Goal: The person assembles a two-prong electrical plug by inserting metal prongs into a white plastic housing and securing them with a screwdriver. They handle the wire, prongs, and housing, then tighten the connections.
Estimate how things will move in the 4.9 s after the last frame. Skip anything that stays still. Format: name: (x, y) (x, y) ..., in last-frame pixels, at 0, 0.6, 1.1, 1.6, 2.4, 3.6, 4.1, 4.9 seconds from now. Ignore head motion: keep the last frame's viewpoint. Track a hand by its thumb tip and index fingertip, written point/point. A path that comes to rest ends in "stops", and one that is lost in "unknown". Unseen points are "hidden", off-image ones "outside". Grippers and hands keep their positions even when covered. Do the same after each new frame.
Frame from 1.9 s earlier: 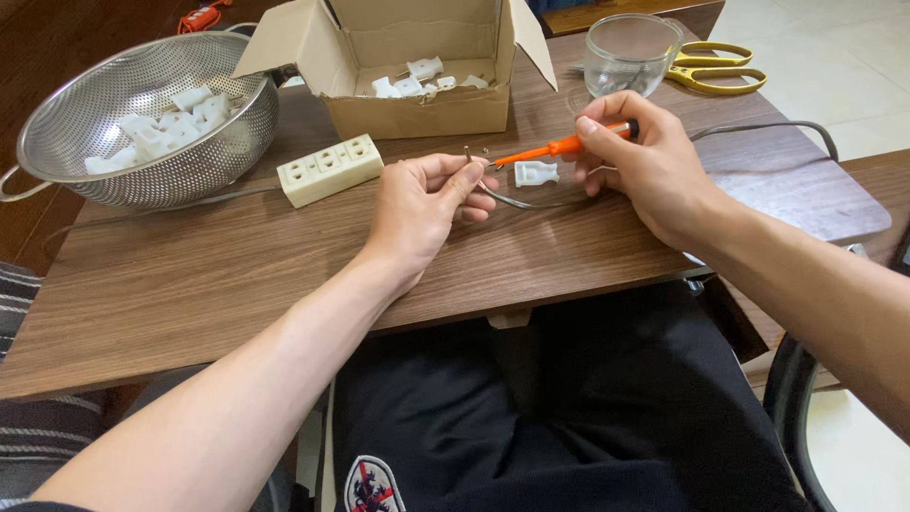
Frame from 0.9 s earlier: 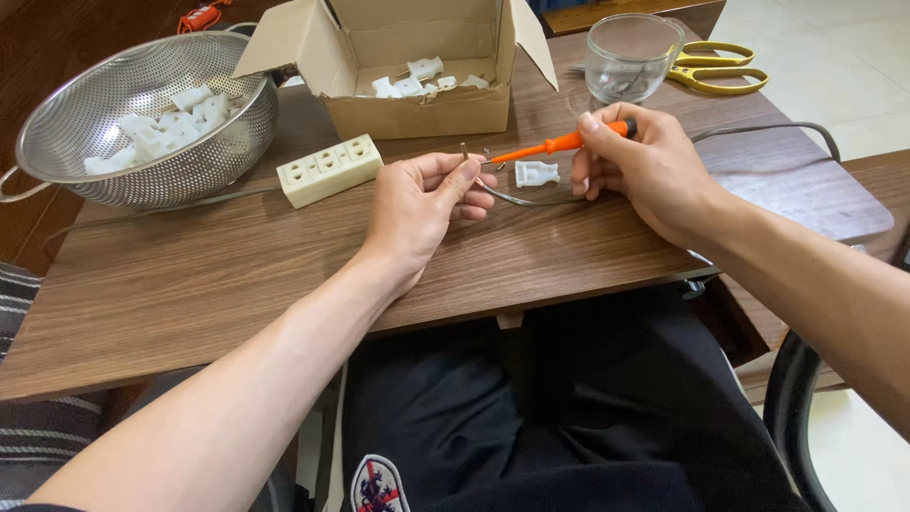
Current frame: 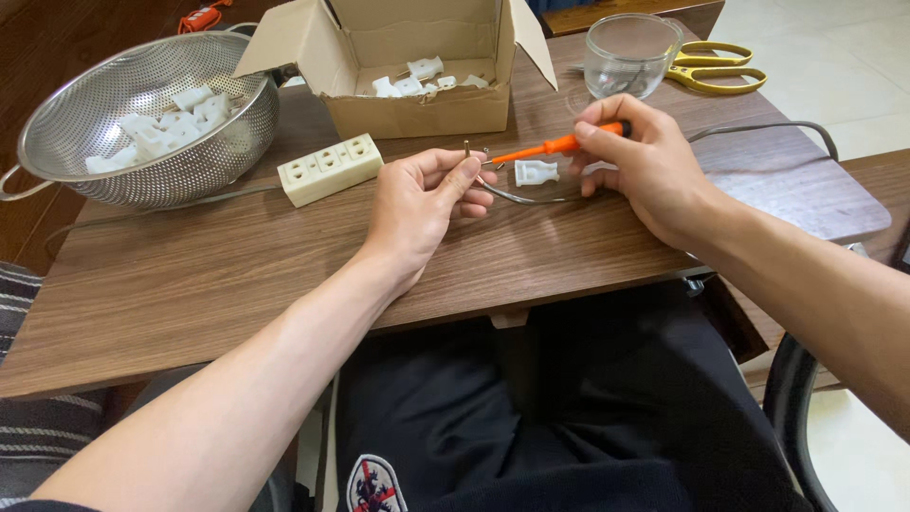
metal plug prong: (466, 149) (467, 151) (466, 150) (467, 150) (466, 150) (448, 141) (428, 149) hidden
left hand: (480, 160)/(488, 160) (477, 159)/(484, 156) (477, 158)/(484, 154) (477, 158)/(484, 155) (477, 159)/(484, 159) (476, 150)/(462, 153) (427, 165)/(430, 163) (468, 202)/(461, 197)
right hand: (576, 129)/(583, 130) (578, 113)/(580, 144) (578, 121)/(577, 127) (565, 132)/(570, 134) (565, 126)/(568, 144) (566, 131)/(557, 129) stops

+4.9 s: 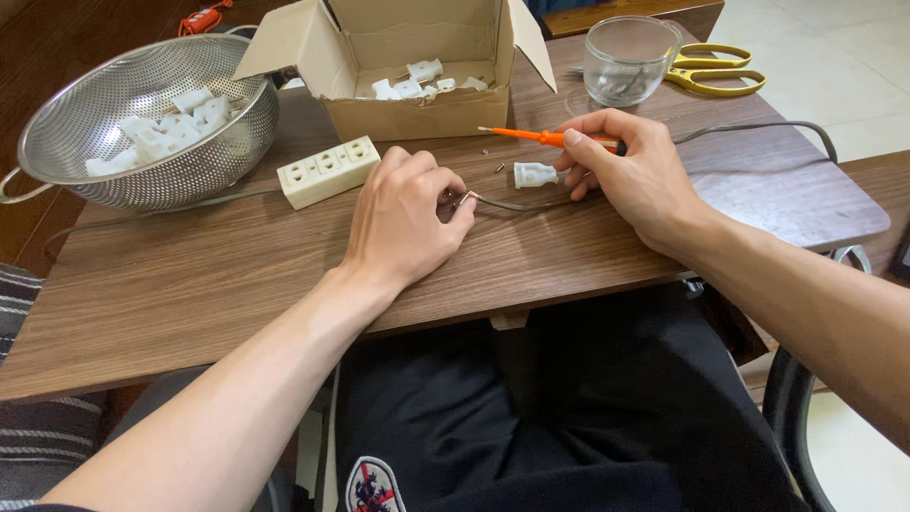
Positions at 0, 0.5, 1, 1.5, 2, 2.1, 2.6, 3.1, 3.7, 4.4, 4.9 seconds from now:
orange screwdriver: (552, 138) (549, 138) (549, 140) (549, 140) (550, 140) (548, 140) (545, 151) stops
metal plug prong: (462, 201) (456, 184) (461, 194) (456, 190) (456, 186) (452, 173) (446, 147) (472, 168) (460, 153) (460, 156) (464, 161)
left hand: (466, 203)/(459, 198) (447, 181)/(443, 184) (451, 191)/(444, 188) (445, 190)/(441, 190) (444, 189)/(440, 190) (441, 177)/(437, 180) (436, 149)/(436, 139) (461, 169)/(462, 151) (452, 155)/(448, 145) (451, 163)/(452, 141) (456, 165)/(454, 140)

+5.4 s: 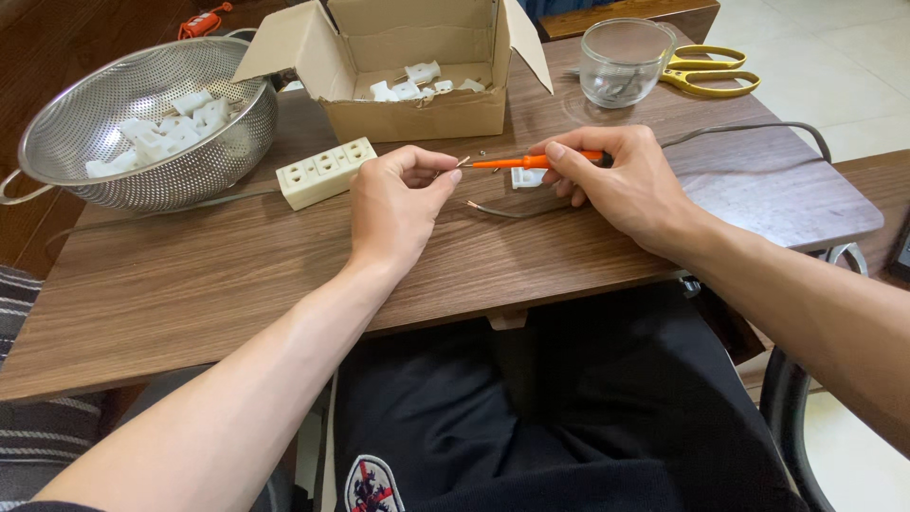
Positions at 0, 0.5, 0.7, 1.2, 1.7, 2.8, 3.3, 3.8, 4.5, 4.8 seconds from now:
orange screwdriver: (536, 161) (536, 161) (538, 158) (539, 160) (541, 158) (536, 161) (534, 163) (536, 166) (552, 118) (515, 171)
metal plug prong: (462, 162) (459, 163) (450, 152) (453, 150) (450, 145) (448, 145) (451, 146) (456, 152) (441, 141) (441, 141)
left hand: (455, 179)/(458, 158) (453, 175)/(458, 154) (453, 165)/(449, 146) (462, 162)/(450, 140) (461, 156)/(449, 137) (458, 156)/(448, 140) (459, 157)/(448, 143) (464, 166)/(452, 151) (446, 151)/(442, 136) (444, 150)/(443, 137)
right hand: (549, 149)/(534, 150) (548, 148)/(534, 147) (555, 142)/(539, 146) (550, 142)/(541, 150) (555, 136)/(545, 148) (542, 156)/(539, 157) (535, 170)/(534, 158) (541, 161)/(541, 172) (573, 136)/(548, 124) (520, 211)/(512, 193)

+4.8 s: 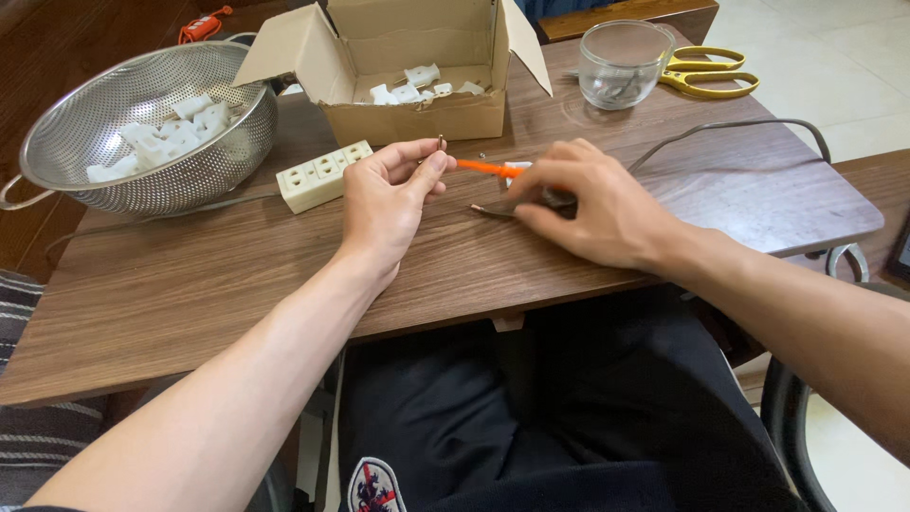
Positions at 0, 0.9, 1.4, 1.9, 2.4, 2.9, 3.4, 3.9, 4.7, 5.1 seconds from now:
orange screwdriver: (515, 174) (573, 131) (580, 125) (576, 125) (562, 138) (565, 142) (552, 135) stops
grey electrical cable: (700, 128) (715, 141) (717, 140) (718, 138) (718, 138) (716, 138) stops
metal plug prong: (441, 144) (455, 158) (477, 191) (483, 197) (483, 196) (485, 197) (480, 190) (500, 185) (507, 187) (498, 189)
left hand: (444, 153)/(443, 140) (453, 171)/(455, 154) (467, 199)/(481, 184) (469, 205)/(483, 192) (468, 205)/(482, 190) (470, 202)/(483, 188) (476, 194)/(485, 182) (494, 178)/(494, 160) (515, 190)/(510, 175) (520, 194)/(515, 173)
right hand: (520, 213)/(512, 196) (567, 167)/(557, 148) (575, 162)/(562, 132) (584, 166)/(559, 145) (579, 169)/(559, 145) (574, 161)/(563, 139) (536, 194)/(536, 188) (519, 197)/(519, 174) (520, 196)/(514, 189) (525, 192)/(530, 187)

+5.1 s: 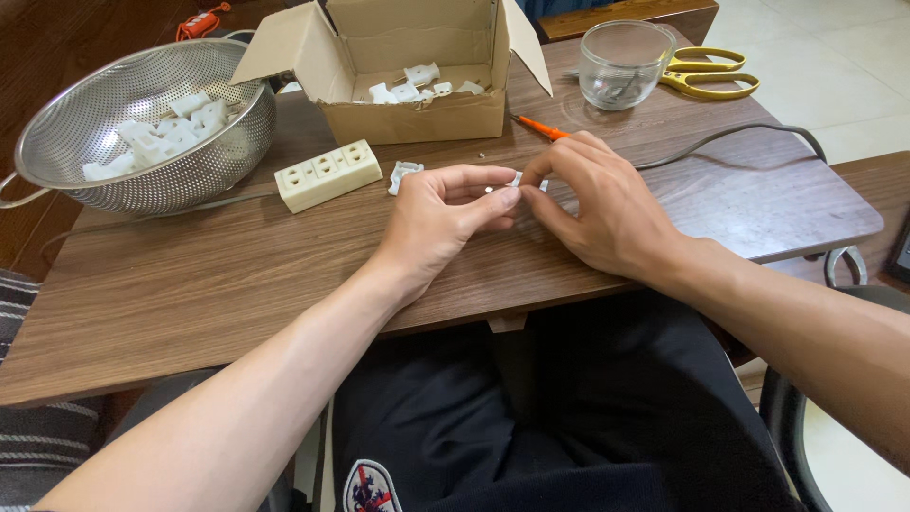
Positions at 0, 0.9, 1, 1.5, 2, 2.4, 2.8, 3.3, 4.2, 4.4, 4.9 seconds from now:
metal plug prong: (498, 188) (517, 189) (517, 189) (518, 189) (521, 185) (520, 189) (519, 183) (486, 177) (478, 197) stops
white plastic plug housing half: (528, 183) (521, 181) (521, 181) (520, 180) (520, 181) (519, 181) (520, 183) (512, 185) (504, 205) stops
left hand: (520, 194)/(514, 172) (520, 198)/(520, 185) (523, 202)/(522, 186) (523, 206)/(524, 192) (519, 201)/(519, 185) (518, 207)/(521, 193) (516, 201)/(518, 180) (474, 189)/(480, 170) (471, 202)/(486, 195) (471, 203)/(487, 198) (471, 204)/(485, 202)
right hand: (525, 191)/(529, 186) (530, 184)/(534, 180) (528, 186)/(533, 182) (526, 187)/(531, 187) (530, 179)/(536, 184) (528, 182)/(535, 188) (527, 181)/(533, 187) (527, 199)/(532, 185) (525, 215)/(525, 209) (521, 215)/(513, 194) (521, 217)/(509, 203)

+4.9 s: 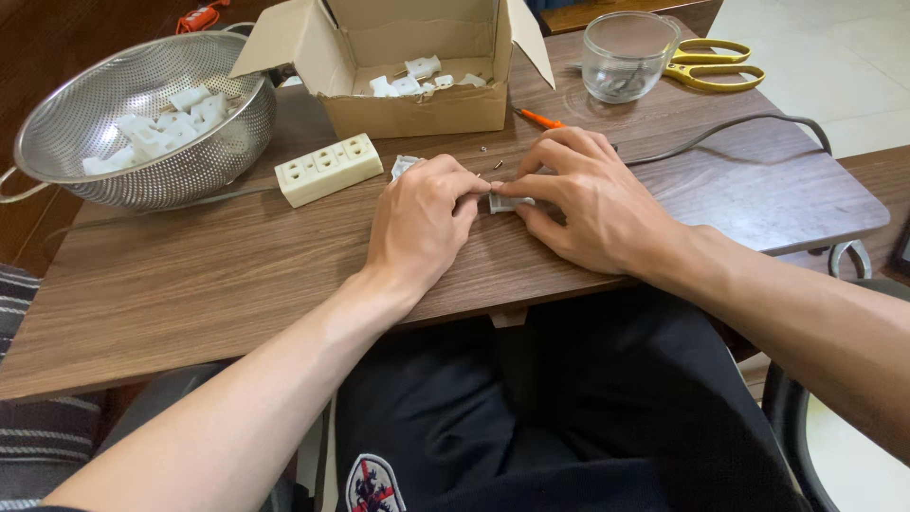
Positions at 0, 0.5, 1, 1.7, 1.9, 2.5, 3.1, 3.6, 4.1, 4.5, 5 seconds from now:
metal plug prong: hidden hidden hidden hidden hidden (478, 164) (488, 189) (489, 196) stops
left hand: (471, 198)/(485, 196) (476, 189)/(488, 185) (471, 193)/(488, 190) (475, 198)/(486, 194) (480, 188)/(490, 183) (479, 174)/(482, 153) (485, 194)/(495, 182) (486, 198)/(503, 186) (487, 201)/(503, 190) (481, 199)/(499, 200) (480, 195)/(495, 201)

